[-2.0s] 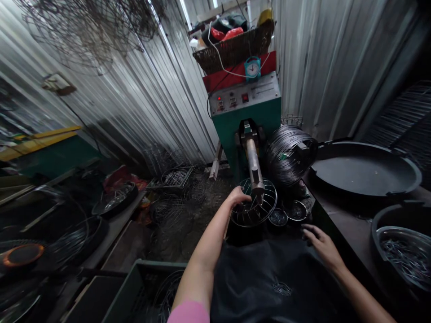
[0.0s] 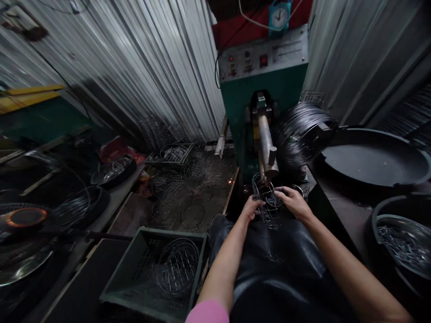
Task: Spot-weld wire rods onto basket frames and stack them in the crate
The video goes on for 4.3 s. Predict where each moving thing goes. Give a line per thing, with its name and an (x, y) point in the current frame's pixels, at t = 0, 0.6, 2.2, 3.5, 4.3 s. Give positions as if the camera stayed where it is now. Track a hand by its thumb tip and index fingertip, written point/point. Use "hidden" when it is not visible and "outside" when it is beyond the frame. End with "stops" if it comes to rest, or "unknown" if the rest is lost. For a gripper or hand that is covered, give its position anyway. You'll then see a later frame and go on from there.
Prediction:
left hand: (265, 202)/(259, 196) (262, 199)/(259, 198) (255, 193)/(258, 197) (263, 202)/(260, 189) (264, 202)/(257, 189)
right hand: (274, 192)/(272, 193) (277, 207)/(277, 208) (276, 199)/(275, 198) (275, 194)/(274, 194) (275, 202)/(274, 204)

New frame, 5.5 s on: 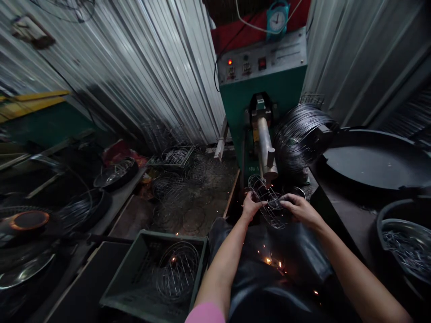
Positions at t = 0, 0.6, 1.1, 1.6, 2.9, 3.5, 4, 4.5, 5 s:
left hand: (268, 203)/(258, 195) (266, 201)/(258, 197) (265, 201)/(260, 197) (262, 200)/(259, 198) (267, 216)/(269, 205) (264, 212)/(266, 202) (266, 214)/(266, 202) (268, 213)/(262, 201) (266, 209)/(261, 197)
right hand: (279, 202)/(279, 204) (283, 209)/(282, 211) (282, 209)/(280, 209) (280, 208)/(279, 208) (285, 212)/(284, 214) (280, 205)/(280, 208) (282, 208)/(280, 209) (278, 204)/(277, 206) (276, 197)/(274, 198)

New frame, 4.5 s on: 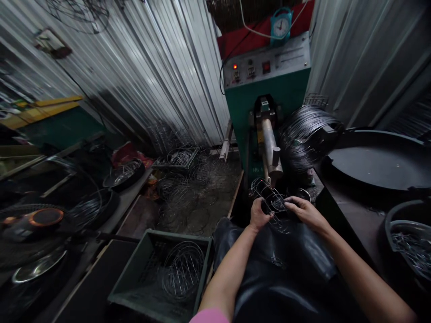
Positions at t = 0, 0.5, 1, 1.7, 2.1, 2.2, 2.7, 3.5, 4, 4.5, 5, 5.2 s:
round wire basket frame: (272, 205) (272, 201) (272, 202) (275, 205) (271, 205) (270, 204) (271, 203) (272, 205) (273, 203) (278, 213) (274, 205) (274, 204)
left hand: (273, 212)/(266, 201) (271, 208)/(265, 197) (273, 208)/(265, 199) (274, 210)/(266, 200) (273, 208)/(263, 199) (272, 207)/(263, 198) (272, 204)/(263, 198) (269, 202)/(265, 197) (268, 199)/(265, 195) (272, 212)/(265, 205) (268, 202)/(264, 202) (267, 200)/(264, 201)
right hand: (283, 203)/(282, 205) (280, 196)/(279, 197) (281, 194)/(279, 195) (288, 209)/(285, 209) (281, 200)/(278, 200) (279, 196)/(276, 197) (283, 200)/(281, 200) (282, 200)/(280, 201) (283, 196)/(281, 195) (300, 222)/(298, 220) stops

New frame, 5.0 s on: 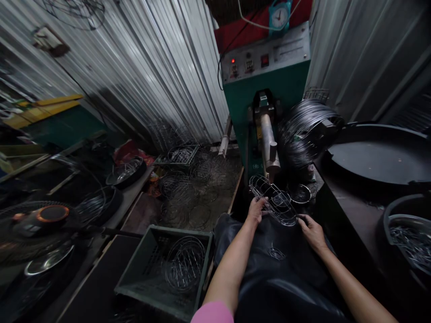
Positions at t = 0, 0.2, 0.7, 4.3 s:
round wire basket frame: (273, 201) (273, 199) (272, 199) (183, 264)
left hand: (267, 198)/(263, 198) (267, 196)/(263, 196) (267, 196)/(264, 197) outside

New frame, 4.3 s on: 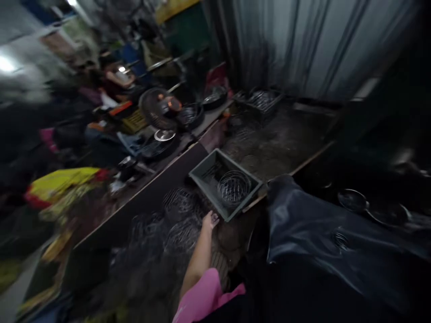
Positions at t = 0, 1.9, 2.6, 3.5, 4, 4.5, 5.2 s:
round wire basket frame: hidden (312, 168) (422, 255) (428, 254) outside outside outside
left hand: (213, 209)/(215, 210) (304, 204)/(308, 204) (364, 194)/(358, 185) (382, 220)/(368, 212) (390, 225)/(378, 212) (392, 228)/(381, 221) (371, 210)/(385, 225)

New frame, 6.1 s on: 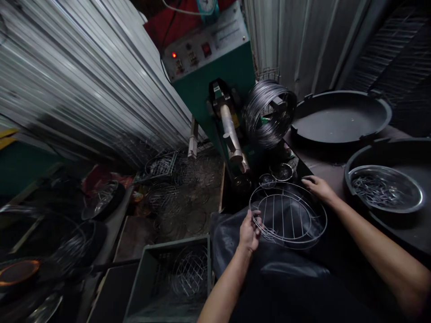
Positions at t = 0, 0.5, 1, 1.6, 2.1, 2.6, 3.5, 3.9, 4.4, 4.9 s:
round wire basket frame: (287, 214) (283, 204) (281, 203) (284, 213) (291, 217) (290, 218) (271, 216) (264, 200) (256, 190) (252, 185)
large wire ring: (288, 214) (284, 202) (282, 201) (285, 211) (292, 215) (291, 217) (271, 214) (264, 198) (256, 188) (252, 183)
left hand: (250, 208)/(259, 212) (250, 193)/(259, 195) (252, 198)/(255, 198) (269, 214)/(273, 198) (272, 218)/(275, 203) (272, 219)/(276, 203) (259, 222)/(258, 209) (259, 211)/(258, 201) (250, 199)/(246, 191) (247, 194)/(243, 188)
right hand: (300, 179)/(300, 182) (284, 222)/(282, 218) (286, 214)/(282, 212) (310, 214)/(303, 210) (308, 215)/(303, 213) (306, 211)/(303, 212) (288, 208)/(288, 208) (273, 197)/(275, 198) (264, 185)/(267, 187) (258, 179)/(259, 180)

